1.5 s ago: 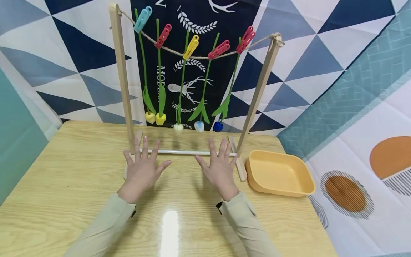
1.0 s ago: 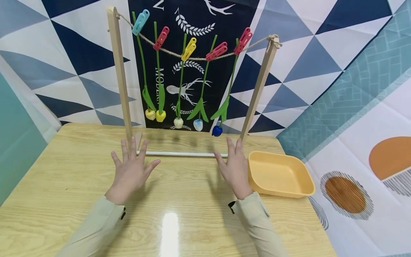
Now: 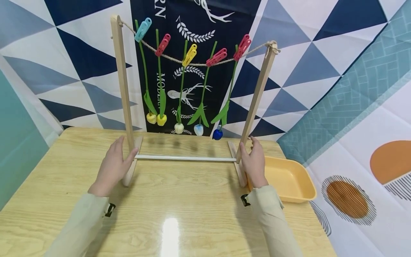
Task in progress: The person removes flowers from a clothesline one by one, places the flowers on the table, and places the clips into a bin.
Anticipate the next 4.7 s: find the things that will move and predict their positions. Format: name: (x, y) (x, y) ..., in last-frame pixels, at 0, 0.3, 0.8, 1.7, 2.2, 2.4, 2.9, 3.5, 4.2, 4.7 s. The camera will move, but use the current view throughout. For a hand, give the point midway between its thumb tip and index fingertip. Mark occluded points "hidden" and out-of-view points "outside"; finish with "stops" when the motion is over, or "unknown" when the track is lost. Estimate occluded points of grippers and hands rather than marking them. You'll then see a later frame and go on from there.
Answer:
left hand: (135, 141) (135, 133) (138, 131) (136, 136) (135, 136) (133, 132) (137, 113) (150, 93) (152, 78) (153, 71)
right hand: (253, 139) (253, 134) (250, 134) (252, 140) (252, 139) (255, 136) (254, 127) (231, 108) (196, 81) (164, 42)

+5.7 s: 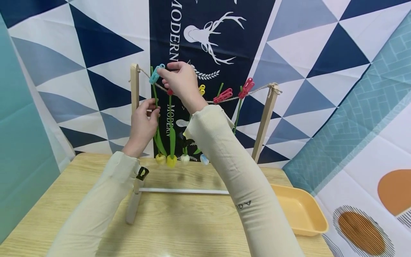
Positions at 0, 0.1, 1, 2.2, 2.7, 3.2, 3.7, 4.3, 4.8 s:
light blue clip: (157, 74) (156, 74) (156, 74) (172, 74) (192, 89) (230, 120) (253, 148) (272, 171) (275, 185)
pale yellow tulip: (157, 114) (157, 114) (158, 115) (151, 130) (153, 149) (164, 158) (175, 168) (184, 180) (188, 188)
left hand: (164, 104) (164, 104) (168, 105) (163, 124) (169, 141) (182, 154) (193, 165) (202, 178) (206, 187)
right hand: (168, 67) (168, 67) (160, 68) (183, 67) (204, 84) (241, 115) (265, 143) (282, 166) (286, 182)

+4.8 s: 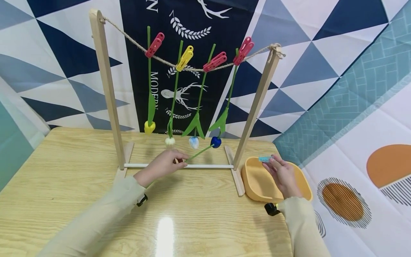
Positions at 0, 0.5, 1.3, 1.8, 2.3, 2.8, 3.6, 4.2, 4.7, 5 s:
light blue clip: (266, 159) (261, 166) (253, 171) (252, 174) (252, 174) (253, 174) hidden hidden hidden hidden
pale yellow tulip: (176, 164) (184, 172) (184, 184) (183, 187) (182, 188) (181, 189) (175, 190) stops
left hand: (195, 162) (202, 172) (203, 186) (203, 189) (202, 188) (198, 184) (162, 126) (154, 102) (153, 90) (155, 84)
right hand: (277, 156) (275, 163) (262, 168) (260, 171) (261, 172) (266, 162) (238, 140) (211, 119) (190, 98) (175, 76)

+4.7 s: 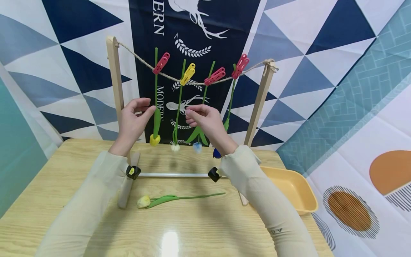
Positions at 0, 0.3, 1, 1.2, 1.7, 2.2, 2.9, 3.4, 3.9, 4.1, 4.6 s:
red clip: (162, 63) (162, 63) (162, 64) (161, 64) (160, 64) (161, 66) (165, 60) (170, 59) (192, 85) (203, 100) (233, 126)
bright yellow tulip: (157, 102) (157, 103) (158, 104) (158, 104) (159, 105) (157, 106) (157, 112) (159, 119) (162, 136) (166, 140) (171, 153)
left hand: (159, 103) (161, 97) (165, 97) (165, 98) (166, 99) (164, 99) (163, 106) (165, 117) (170, 136) (173, 141) (181, 153)
right hand: (193, 110) (179, 90) (173, 58) (170, 55) (164, 52) (164, 53) (172, 45) (180, 46) (204, 75) (216, 90) (244, 118)

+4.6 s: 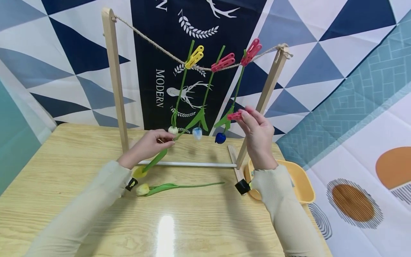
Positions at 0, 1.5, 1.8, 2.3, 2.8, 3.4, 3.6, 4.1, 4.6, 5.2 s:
red clip: (236, 116) (271, 168) (271, 171) (268, 174) (266, 174) (265, 175) (265, 175) (265, 174) stops
bright yellow tulip: (171, 141) (182, 165) (182, 167) (181, 171) (180, 174) stops
left hand: (182, 141) (195, 166) (195, 169) (196, 173) (196, 176) (196, 177) (196, 177) (195, 177) (189, 173) (180, 156)
right hand: (250, 108) (285, 163) (285, 168) (280, 169) (279, 170) (278, 173) (278, 173) (281, 171) (276, 161) (254, 149)

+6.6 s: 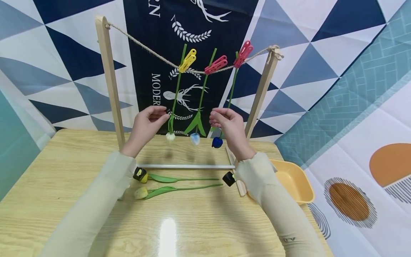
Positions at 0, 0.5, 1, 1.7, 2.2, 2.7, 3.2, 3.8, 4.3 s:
yellow clip: (187, 61) (187, 61) (187, 61) (188, 61) (187, 60) (186, 64) (186, 62) (198, 57) (211, 74)
white tulip: (177, 95) (177, 95) (177, 96) (177, 96) (178, 97) (178, 99) (176, 101) (171, 107) (169, 119)
left hand: (174, 112) (178, 103) (182, 99) (184, 98) (185, 99) (185, 101) (182, 103) (176, 110) (175, 121)
right hand: (218, 112) (208, 89) (201, 73) (199, 55) (200, 49) (193, 52) (195, 47) (210, 43) (227, 63)

